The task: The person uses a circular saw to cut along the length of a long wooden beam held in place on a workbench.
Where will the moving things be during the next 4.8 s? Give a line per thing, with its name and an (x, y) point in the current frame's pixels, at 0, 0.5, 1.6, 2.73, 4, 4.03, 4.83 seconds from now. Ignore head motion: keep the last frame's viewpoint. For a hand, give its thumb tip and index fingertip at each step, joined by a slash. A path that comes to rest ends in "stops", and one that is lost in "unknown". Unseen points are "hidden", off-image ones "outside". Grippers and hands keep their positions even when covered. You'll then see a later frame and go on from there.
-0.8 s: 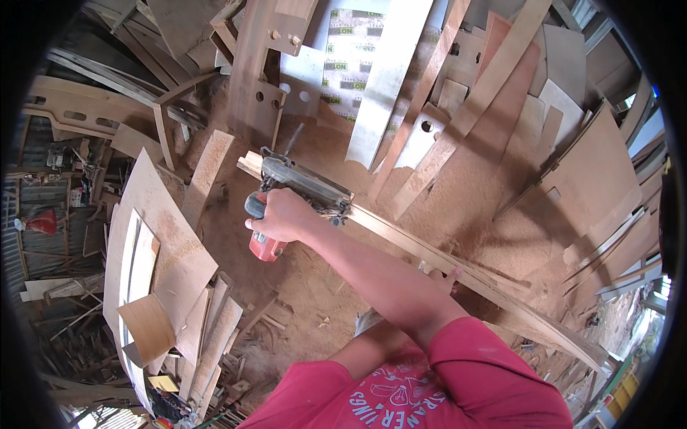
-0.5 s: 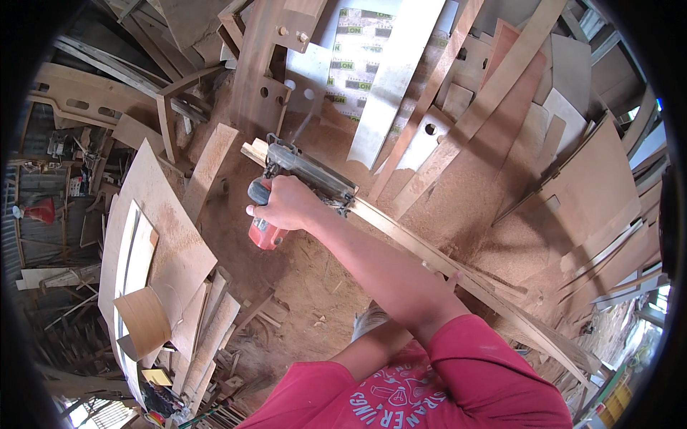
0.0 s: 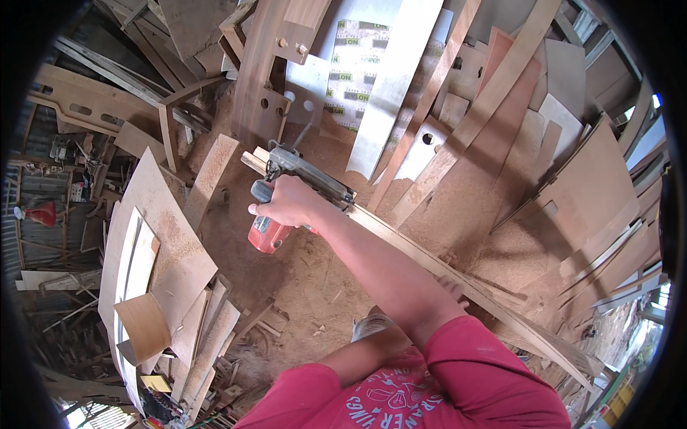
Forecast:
red and grey circular saw: (292, 193) (290, 192) (261, 189) (569, 290) outside outside outside
left hand: (465, 303)/(454, 289) (452, 306)/(447, 285) (459, 300)/(455, 275) (480, 352)/(480, 346) (529, 341)/(547, 329) (530, 339)/(547, 327) (567, 361)/(581, 353)
right hand: (254, 213)/(279, 210) (254, 211)/(271, 205) (257, 216)/(267, 194) (563, 312)/(561, 298) outside outside outside

